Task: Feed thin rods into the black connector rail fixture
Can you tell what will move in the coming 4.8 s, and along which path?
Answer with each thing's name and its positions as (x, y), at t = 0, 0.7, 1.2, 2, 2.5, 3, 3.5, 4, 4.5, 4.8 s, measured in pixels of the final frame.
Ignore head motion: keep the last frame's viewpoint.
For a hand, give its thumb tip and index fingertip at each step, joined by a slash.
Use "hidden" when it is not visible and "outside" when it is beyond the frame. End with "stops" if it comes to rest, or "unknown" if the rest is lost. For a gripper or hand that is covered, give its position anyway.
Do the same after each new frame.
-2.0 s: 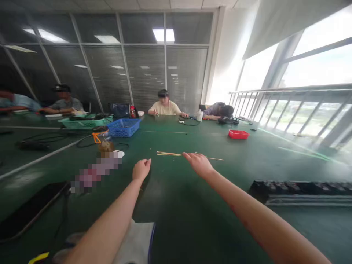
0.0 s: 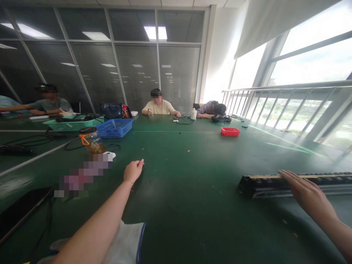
black connector rail fixture: (289, 187) (289, 187) (297, 184) (278, 186) (241, 188) stops
left hand: (143, 160)/(144, 165) (143, 160)/(144, 165) (141, 162)/(143, 162) (141, 166)/(145, 164) (147, 164)/(150, 162) (161, 171)/(162, 173) (167, 179)/(166, 180) stops
right hand: (290, 185)/(280, 171) (292, 187)/(283, 170) (286, 191)/(286, 186) (231, 191)/(241, 192) (188, 195)/(196, 195) (192, 194)/(191, 190) (194, 190)/(191, 186) (197, 186)/(192, 183) (197, 187)/(191, 181) (196, 188)/(191, 184)

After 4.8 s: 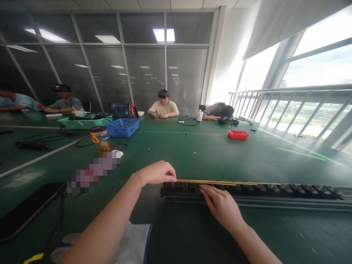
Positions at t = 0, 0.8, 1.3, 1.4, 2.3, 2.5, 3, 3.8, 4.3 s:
long thin rod: (225, 183) (196, 162) (195, 166) stops
long thin rod: (209, 183) (209, 183) (209, 183) (209, 183) (211, 179) (203, 155) (191, 167) (185, 167) (185, 167)
short thin rod: (199, 183) (199, 183) (199, 183) (199, 183) (199, 183) (199, 183) (199, 183) (201, 184) (183, 172)
left hand: (176, 180)/(175, 183) (166, 162)/(166, 165) (168, 161)/(168, 164) (173, 167)/(173, 168) (174, 174)/(174, 177) (170, 160)/(170, 164) (163, 168)/(163, 171) (175, 179)/(176, 183) (164, 170)/(164, 172)
right hand: (205, 192)/(199, 187) (203, 193)/(199, 192) stops

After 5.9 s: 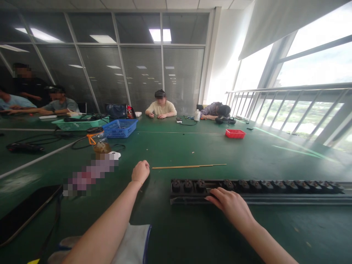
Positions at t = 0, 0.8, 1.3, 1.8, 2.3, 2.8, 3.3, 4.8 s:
black connector rail fixture: (263, 192) (289, 194) (302, 194) stops
long thin rod: (194, 166) (194, 166) (194, 166) (210, 158) (230, 149) (300, 180) (305, 183) (307, 183)
long thin rod: (184, 167) (184, 167) (184, 167) (201, 160) (223, 151) (295, 180) (299, 184) (304, 186)
short thin rod: (176, 168) (176, 168) (176, 168) (193, 162) (217, 153) (285, 179) (289, 185) (294, 186)

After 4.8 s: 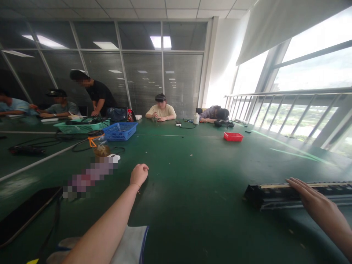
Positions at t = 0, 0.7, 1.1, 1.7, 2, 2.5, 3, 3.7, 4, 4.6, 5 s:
black connector rail fixture: (297, 197) (297, 197) (293, 196) (271, 190) (257, 190) (240, 191) stops
long thin rod: (300, 185) (298, 185) (298, 185) (298, 185) (298, 185) (298, 185) (298, 185) (210, 179) (192, 162) (188, 167) (188, 167)
long thin rod: (291, 186) (198, 179) stops
short thin rod: (283, 186) (187, 179) stops
left hand: (145, 170)/(149, 171) (145, 169)/(149, 171) (145, 169)/(148, 171) (144, 169)/(148, 171) (145, 169)/(148, 171) (145, 169)/(149, 170) (164, 173)/(164, 173) (165, 174)/(165, 177) (159, 161)/(160, 164) (157, 164)/(159, 165) (162, 178)/(163, 178)
right hand: (302, 196)/(289, 180) (305, 198)/(301, 180) (303, 201)/(297, 196) (254, 198)/(253, 195) (220, 194)/(223, 194) (187, 196)/(190, 194) (187, 193)/(186, 190) stops

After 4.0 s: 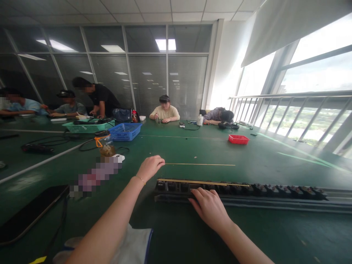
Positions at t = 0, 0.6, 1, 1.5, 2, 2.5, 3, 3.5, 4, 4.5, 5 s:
long thin rod: (203, 183) (203, 183) (206, 183) (206, 179) (187, 172) stops
short thin rod: (192, 183) (192, 183) (192, 183) (192, 183) (192, 183) (192, 183) (195, 183) (188, 166) (184, 172) stops
left hand: (164, 163)/(164, 166) (162, 166)/(163, 167) (167, 181)/(168, 181) (167, 172)/(167, 173) (159, 172)/(162, 170) (159, 169)/(163, 170) (169, 182)/(170, 182) (164, 166)/(165, 168) (168, 172)/(168, 169) (164, 169)/(163, 166) (161, 170)/(162, 172)

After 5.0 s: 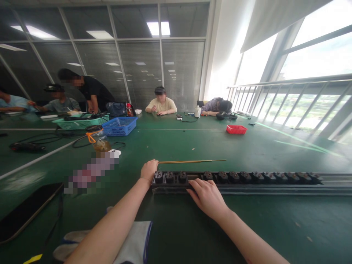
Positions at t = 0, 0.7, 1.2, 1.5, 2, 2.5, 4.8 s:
black connector rail fixture: (245, 183) (276, 186) (304, 188) (295, 187) (295, 187) (295, 187) hidden
long thin rod: (193, 161) (193, 161) (191, 162) (191, 162) (192, 162) (193, 162) (295, 177)
long thin rod: (185, 161) (185, 161) (183, 162) (184, 162) (184, 162) (185, 162) (286, 178)
short thin rod: (179, 162) (180, 162) (178, 162) (179, 162) (178, 162) (179, 161) (278, 178)
right hand: (190, 188)/(189, 185) (225, 190)/(224, 187) (287, 197)/(282, 189) (275, 171)/(271, 170) unknown

